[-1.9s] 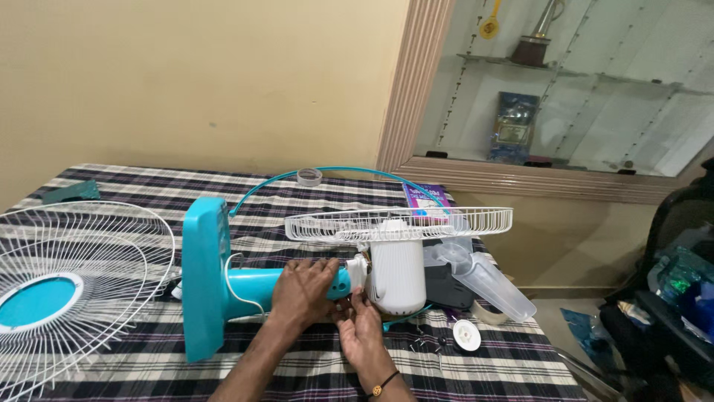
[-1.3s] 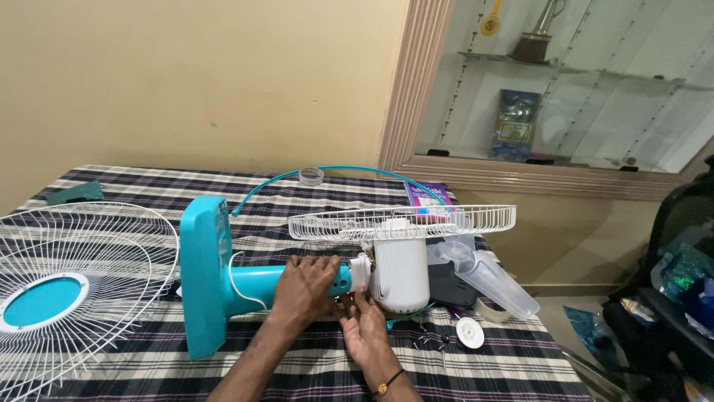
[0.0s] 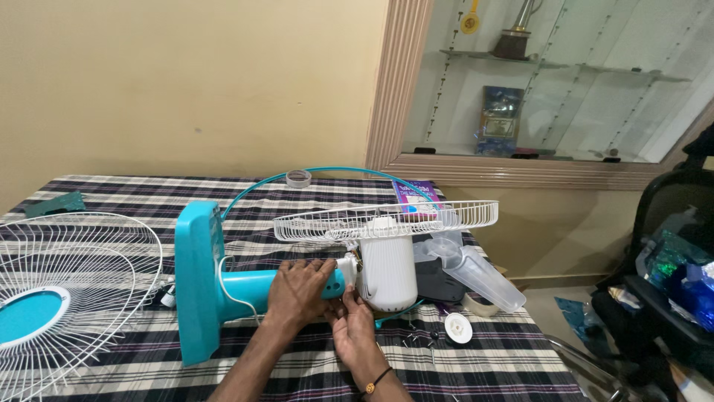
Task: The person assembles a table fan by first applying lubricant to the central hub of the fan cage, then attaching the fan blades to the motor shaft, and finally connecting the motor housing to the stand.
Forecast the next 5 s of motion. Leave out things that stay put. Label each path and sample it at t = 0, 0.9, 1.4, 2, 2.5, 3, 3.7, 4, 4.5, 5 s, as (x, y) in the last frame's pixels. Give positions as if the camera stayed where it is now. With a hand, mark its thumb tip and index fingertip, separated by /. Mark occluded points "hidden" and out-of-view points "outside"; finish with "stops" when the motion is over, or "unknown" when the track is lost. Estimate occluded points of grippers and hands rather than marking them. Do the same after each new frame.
round white plastic cap: (457, 327) (457, 327) (457, 327) (457, 327) (457, 327) (459, 321) (460, 312) (487, 312) (478, 342) (478, 342)
left hand: (330, 308)/(330, 266) (327, 308)/(331, 262) (324, 306)/(335, 264) (327, 304)/(334, 265) (338, 309)/(332, 284) (349, 314)/(346, 303) (361, 317)/(363, 312) (344, 307)/(354, 302) (356, 344)/(366, 324) (364, 345)/(360, 335)
right hand: (350, 287)/(343, 282) (353, 284)/(344, 280) (356, 292)/(347, 286) (345, 303)/(342, 295) (352, 311)/(353, 302) (441, 288)/(437, 281) (446, 311)/(452, 295) (476, 304)/(473, 295) (425, 316)/(428, 308) (369, 356)/(379, 343)

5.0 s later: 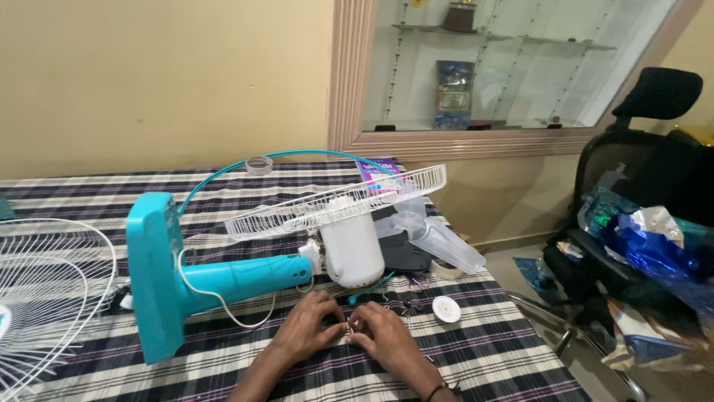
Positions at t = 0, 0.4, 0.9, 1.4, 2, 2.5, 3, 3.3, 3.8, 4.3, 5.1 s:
long metal bolt: (350, 331) (355, 315) (347, 300) (315, 282) (307, 282) hidden hidden hidden hidden hidden hidden
small metal nut: (344, 327) (315, 294) (288, 279) hidden hidden hidden hidden hidden hidden hidden hidden
left hand: (342, 329)/(337, 320) (317, 295)/(314, 292) (287, 282)/(290, 277) (281, 269)/(284, 260) (279, 273)/(282, 265) (281, 271)/(286, 261) (283, 263)/(289, 246) (281, 263)/(282, 246) (282, 266)/(286, 248) (285, 268)/(289, 251) (285, 251)/(284, 248)
right hand: (347, 339)/(356, 326) (362, 317)/(360, 300) (350, 294)/(345, 304) (320, 288)/(319, 284) (311, 287)/(307, 285) (303, 286)/(309, 290) (307, 279)/(315, 279) (305, 279)/(308, 281) (308, 280)/(311, 278) (311, 276)/(307, 271) (309, 276)/(306, 272)

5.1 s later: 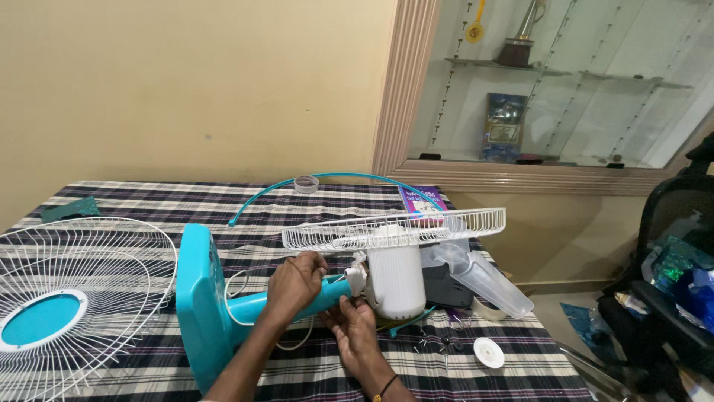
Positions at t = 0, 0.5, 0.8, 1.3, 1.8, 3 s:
left hand: (322, 269)/(321, 266) (330, 270)/(337, 269) (336, 271)/(340, 269) (335, 274)/(338, 269) (337, 275)/(339, 271) (344, 272)/(337, 275)

